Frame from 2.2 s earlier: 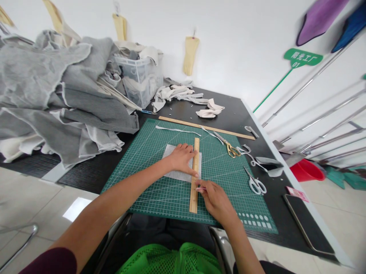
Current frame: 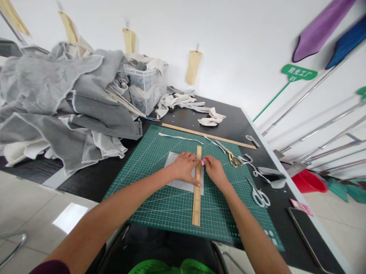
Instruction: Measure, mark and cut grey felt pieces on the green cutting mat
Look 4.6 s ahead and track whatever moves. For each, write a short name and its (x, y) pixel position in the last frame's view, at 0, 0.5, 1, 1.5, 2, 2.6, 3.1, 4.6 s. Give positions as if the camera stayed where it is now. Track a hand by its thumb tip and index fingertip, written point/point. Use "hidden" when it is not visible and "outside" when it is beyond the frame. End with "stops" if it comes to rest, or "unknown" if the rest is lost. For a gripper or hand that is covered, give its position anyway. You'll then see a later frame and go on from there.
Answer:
pink tailor's chalk: (203, 162) (204, 175) (203, 193) (221, 176) (223, 172) stops
short wooden ruler: (198, 185) (198, 185) (198, 184) (198, 184) (198, 184) (196, 179) (193, 160) (205, 161)
square grey felt piece: (184, 173) (184, 173) (184, 173) (184, 173) (184, 173) (181, 171) (181, 167) (174, 163)
left hand: (200, 185)/(200, 163) (201, 186)/(199, 164) (201, 185)/(199, 163) (199, 184)/(199, 163) (195, 175)/(193, 159) (187, 156)/(184, 157) (178, 151)/(178, 151) (183, 157)/(176, 147)
right hand: (205, 160)/(202, 161) (206, 172)/(202, 175) (206, 190)/(203, 196) (223, 175)/(220, 174) (226, 171)/(224, 172) (184, 226)/(186, 207) (201, 178)/(200, 181) (232, 162)/(231, 161)

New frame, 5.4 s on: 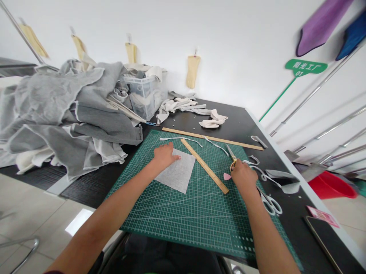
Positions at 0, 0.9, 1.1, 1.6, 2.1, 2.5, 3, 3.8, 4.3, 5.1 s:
square grey felt piece: (174, 170) (175, 173) (175, 172) (175, 173) (173, 171) (173, 170) (169, 169) (175, 180) (178, 186) (178, 192)
gold-handled scissors: (234, 160) (235, 161) (235, 161) (232, 160) (210, 158) (203, 161) (195, 167) (194, 252) (189, 249) (192, 269)
left hand: (180, 157)/(171, 146) (187, 164)/(190, 154) (187, 164)/(191, 153) (190, 167)/(180, 156) (187, 177)/(190, 168) (184, 175)/(183, 159) (180, 178)/(187, 162) (183, 189)/(198, 182) (189, 196)/(201, 194) (191, 198)/(203, 194)
right hand: (236, 166)/(236, 165) (237, 167)/(238, 162) (235, 167)/(240, 162) (233, 156)/(234, 161) (213, 165)/(209, 158) (215, 158)/(203, 162) (206, 165)/(194, 170) outside/(199, 253) outside/(192, 256) outside

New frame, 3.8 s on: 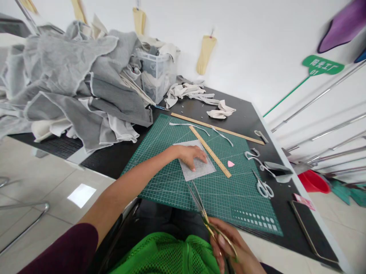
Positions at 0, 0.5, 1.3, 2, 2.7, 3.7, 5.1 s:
square grey felt piece: (194, 160) (198, 164) (202, 170) stops
gold-handled scissors: (205, 217) (200, 215) (202, 229) (201, 222) (199, 219) (205, 230) (198, 216)
left hand: (194, 170)/(207, 166) (198, 176)/(209, 175) (200, 178)/(211, 176) (197, 182)/(211, 176) (193, 183)/(213, 177) (199, 184)/(214, 182) (200, 181)/(214, 181)
right hand: (219, 236)/(207, 219) (206, 233)/(200, 221) (209, 245)/(202, 234) (207, 240)/(201, 230) (204, 234)/(200, 222) (216, 251)/(212, 248) (203, 230)/(201, 226)

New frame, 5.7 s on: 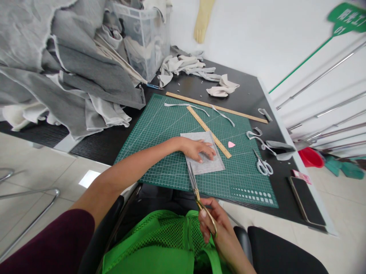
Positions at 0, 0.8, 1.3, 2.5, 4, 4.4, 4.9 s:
square grey felt piece: (202, 153) (202, 153) (204, 152) (209, 160) (206, 160) stops
left hand: (199, 162)/(213, 163) (199, 162)/(213, 162) (205, 161)/(214, 161) (187, 184)/(189, 182) stops

